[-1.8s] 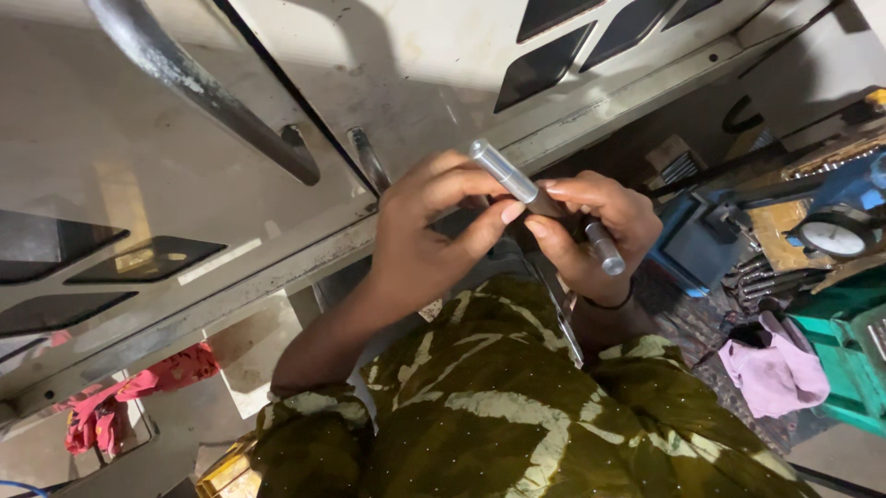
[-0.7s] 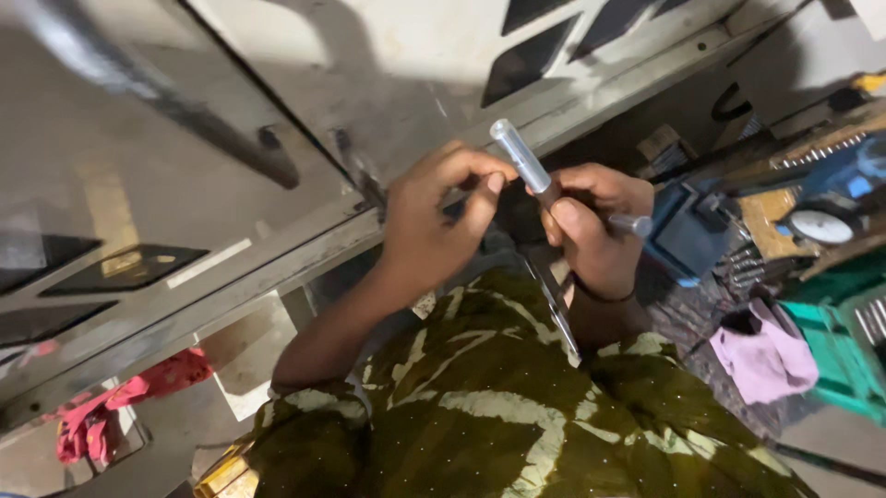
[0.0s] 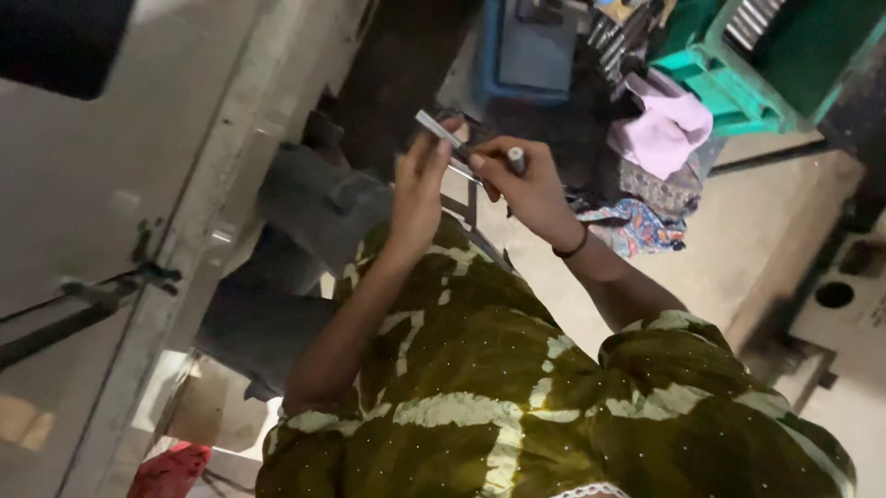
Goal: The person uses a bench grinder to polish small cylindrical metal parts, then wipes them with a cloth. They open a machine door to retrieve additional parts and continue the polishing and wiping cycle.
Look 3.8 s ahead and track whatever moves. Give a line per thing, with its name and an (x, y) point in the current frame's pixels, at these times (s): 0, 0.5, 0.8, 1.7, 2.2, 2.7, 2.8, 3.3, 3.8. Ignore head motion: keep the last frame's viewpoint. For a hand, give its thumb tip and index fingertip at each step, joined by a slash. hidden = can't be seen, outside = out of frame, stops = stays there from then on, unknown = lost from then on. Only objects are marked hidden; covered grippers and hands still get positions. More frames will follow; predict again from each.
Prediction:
cylindrical steel shaft: (455, 142) (471, 180) (473, 185) (472, 188) stops
cylindrical steel shaft: (516, 160) (540, 134) (574, 114) (510, 92) (508, 93) (553, 90) (552, 91) (584, 53) (581, 46)
small dark snap gauge: (414, 195) (462, 184) (464, 191) (467, 182) (465, 184) (465, 185) (464, 186) hidden hidden
left hand: (449, 140)/(453, 118) (447, 158)/(464, 157) (453, 168)/(466, 163) stops
right hand: (473, 160)/(468, 162) (523, 142)/(529, 134) (553, 109)/(555, 110) (550, 113)/(543, 104) (540, 119)/(534, 95) (555, 103)/(547, 75) (547, 104)/(545, 78) (558, 65)/(574, 48) (561, 58)/(564, 46)

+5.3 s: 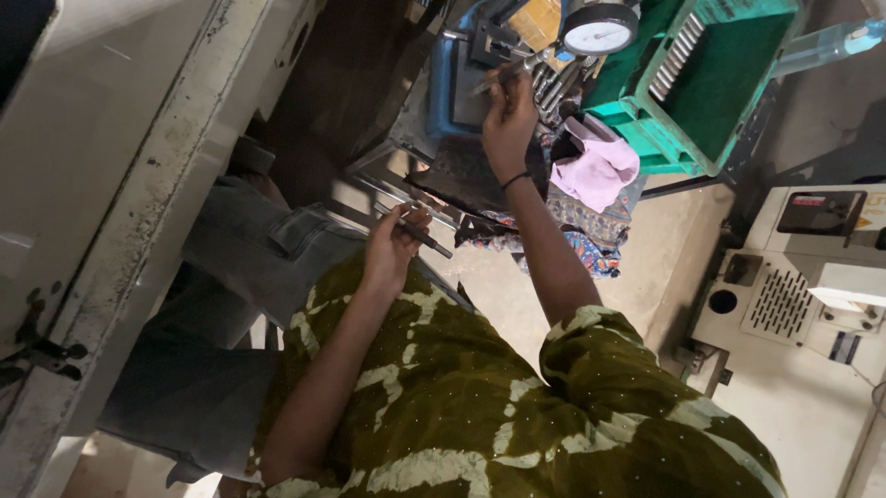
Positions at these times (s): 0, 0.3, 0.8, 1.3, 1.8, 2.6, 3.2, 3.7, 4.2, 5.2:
cylindrical steel shaft: (415, 231) (416, 231) (388, 209) (400, 231) (444, 163) (518, 95) (515, 83) (511, 78) (510, 67) (561, 128)
cylindrical steel shaft: (507, 73) (507, 73) (394, 198) (384, 199) (401, 235) (376, 233) (376, 233) (376, 232) (376, 233) (389, 231)
left hand: (395, 208)/(414, 206) (394, 209)/(414, 206) (371, 186)/(404, 182) (393, 191)/(407, 179) (369, 196)/(393, 185) (356, 200)/(385, 196) (356, 200)/(387, 197) (357, 200)/(387, 196) (359, 202)/(388, 198) (376, 204)/(390, 197)
right hand: (498, 86)/(502, 69) (498, 86)/(504, 67) (420, 242)/(416, 229) (416, 215)/(420, 205) (438, 169)/(439, 165) (504, 111)/(513, 94) (495, 98)/(504, 81) (494, 87)/(502, 72) (496, 81)/(501, 65) (544, 135)/(554, 132)

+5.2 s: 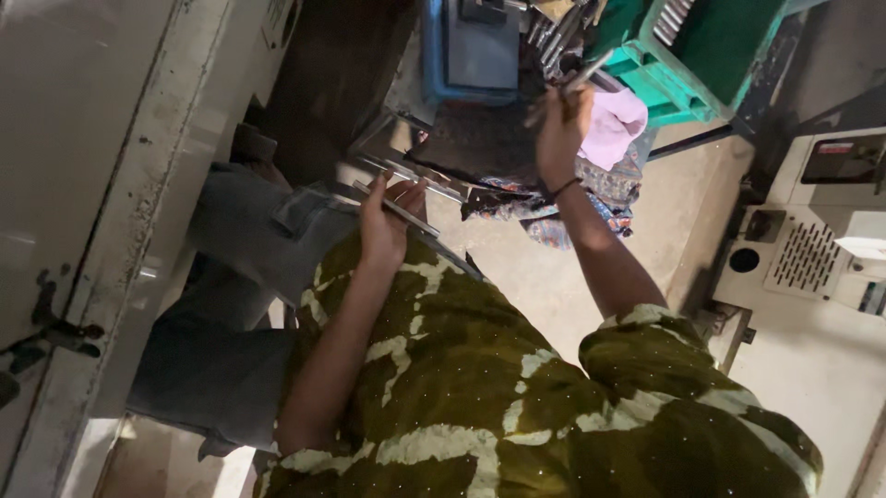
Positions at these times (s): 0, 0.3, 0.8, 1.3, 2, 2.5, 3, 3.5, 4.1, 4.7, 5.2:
cylindrical steel shaft: (570, 86) (628, 41) (534, 63) (480, 20) (464, 15) (461, 11) (421, 161) (416, 168) (427, 169) (414, 190) (438, 164)
cylindrical steel shaft: (395, 209) (396, 209) (404, 215) (412, 215) (411, 213) (403, 212) (398, 210) (400, 203) (399, 180) stops
left hand: (379, 181)/(394, 173) (381, 180)/(395, 177) (380, 180)/(398, 176) (386, 180)/(403, 178) (384, 175)/(404, 175) (376, 175)/(400, 173) (367, 176)/(390, 178) (392, 179)/(406, 184) (386, 174)/(405, 197) stops
right hand: (551, 95)/(562, 90) (613, 56)/(612, 59) (523, 71)/(537, 68) (474, 31)/(494, 6) (459, 26)/(490, 9) (463, 34)/(489, 7) (428, 180)/(440, 178) (410, 186)/(427, 189) (439, 183)/(432, 161) (427, 201)/(421, 180) (446, 165)/(445, 152)

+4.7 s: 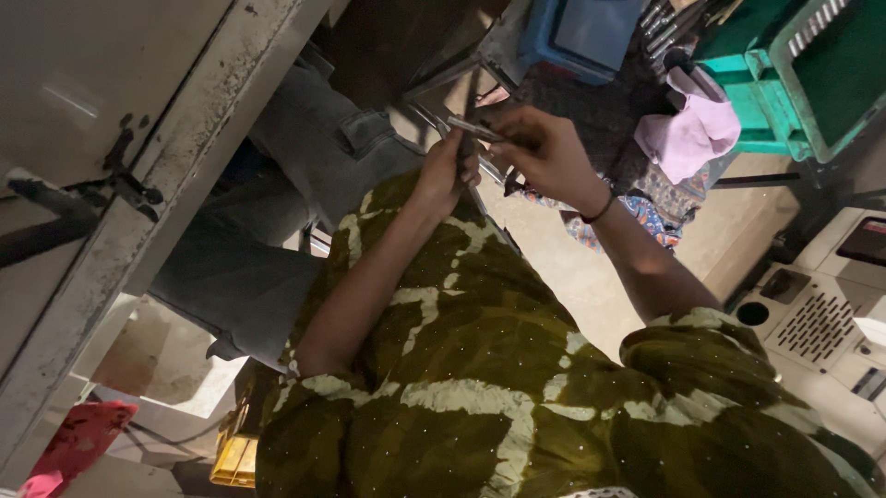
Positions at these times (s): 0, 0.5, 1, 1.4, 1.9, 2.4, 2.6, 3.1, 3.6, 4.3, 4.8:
cylindrical steel shaft: (487, 134) (521, 111) (480, 135) (481, 142) (477, 143) (481, 148) (503, 115) (493, 165) (518, 144) (519, 120) (502, 131)
cylindrical steel shaft: (468, 122) (467, 120) (465, 121) (466, 122) (467, 125) (472, 126) (469, 125) (451, 157) (493, 161) (484, 121) (481, 142)
left hand: (457, 124)/(471, 147) (454, 123)/(469, 150) (455, 128)/(465, 154) (460, 128)/(470, 160) (458, 134)/(466, 154) (463, 130)/(476, 156) (454, 124)/(470, 147) (430, 117)/(459, 120) (435, 119)/(456, 119) (443, 121)/(477, 129) (463, 133)/(482, 147)
right hand: (497, 149)/(497, 125) (531, 113)/(532, 100) (505, 145)/(497, 133) (493, 153)/(492, 150) (485, 152)/(487, 154) (479, 164)/(493, 169) (496, 132)/(496, 140) (476, 189)/(483, 175) (496, 173)/(508, 162) (495, 143)/(497, 135) (498, 149)/(502, 154)

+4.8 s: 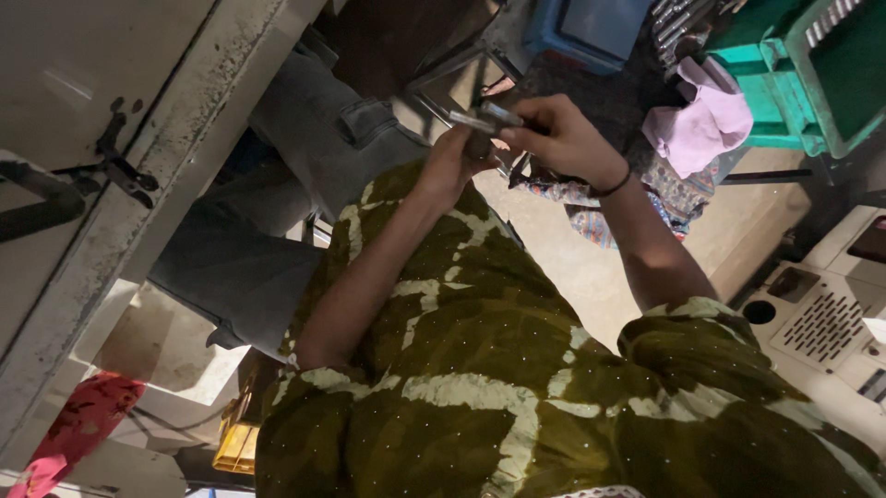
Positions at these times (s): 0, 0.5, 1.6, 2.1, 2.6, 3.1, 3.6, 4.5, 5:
cylindrical steel shaft: (509, 118) (499, 120) (533, 89) (530, 91) (589, 53) (621, 24) outside (492, 125) (508, 132)
cylindrical steel shaft: (487, 129) (479, 132) (520, 85) (518, 90) (578, 55) (606, 30) outside (476, 134) (494, 143)
small dark snap gauge: (478, 142) (475, 144) (477, 133) (502, 124) (601, 44) hidden hidden (607, 29) (607, 29)
black square gauge block: hidden hidden hidden hidden hidden hidden hidden (463, 128) (476, 146)
left hand: (468, 119)/(488, 134) (466, 117)/(496, 132) (451, 111)/(478, 126) (464, 117)/(479, 113) (473, 118)/(495, 110) (475, 122)/(497, 117) (471, 121)/(492, 119) (445, 97)/(474, 117) (463, 107)/(484, 141)
right hand: (505, 136)/(509, 142) (490, 144)/(492, 149) (510, 117)/(510, 120) (502, 119)/(504, 120) (586, 61)/(594, 39) (598, 28)/(619, 16) outside (474, 152)/(487, 133) (497, 161)/(508, 137)

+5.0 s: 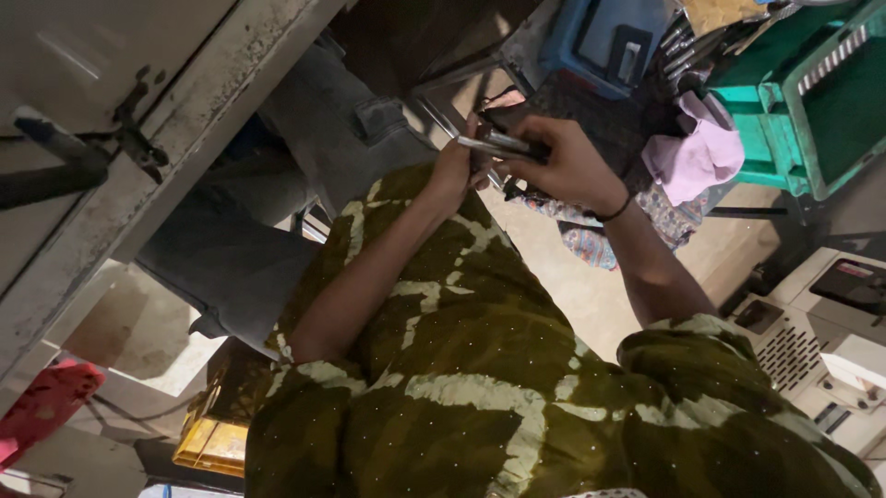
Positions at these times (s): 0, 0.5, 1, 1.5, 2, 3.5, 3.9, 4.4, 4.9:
cylindrical steel shaft: (515, 142) (504, 143) (504, 134) (477, 141) (502, 132) (480, 126) (456, 132) (469, 139) (545, 98)
cylindrical steel shaft: (501, 152) (490, 153) (496, 142) (465, 135) (464, 178) (464, 161) (459, 150) (469, 157) (534, 97)
black square gauge block: (479, 155) (481, 161) (476, 151) (475, 149) (474, 147) (470, 137) (467, 119) (471, 123) (468, 129)
left hand: (469, 116)/(487, 150) (474, 118)/(492, 160) (464, 114)/(483, 145) (434, 102)/(488, 111) (460, 112)/(482, 140) (435, 105)/(480, 115) (420, 104)/(476, 103) (416, 104)/(472, 96) (422, 109)/(474, 111)
right hand: (503, 170)/(514, 148) (500, 162)/(507, 151) (494, 163)/(504, 161) (482, 157)/(480, 150) (510, 147)/(510, 121) (489, 146)/(495, 136) (469, 163)/(477, 147) (476, 167)/(479, 169) (501, 124)/(503, 124)

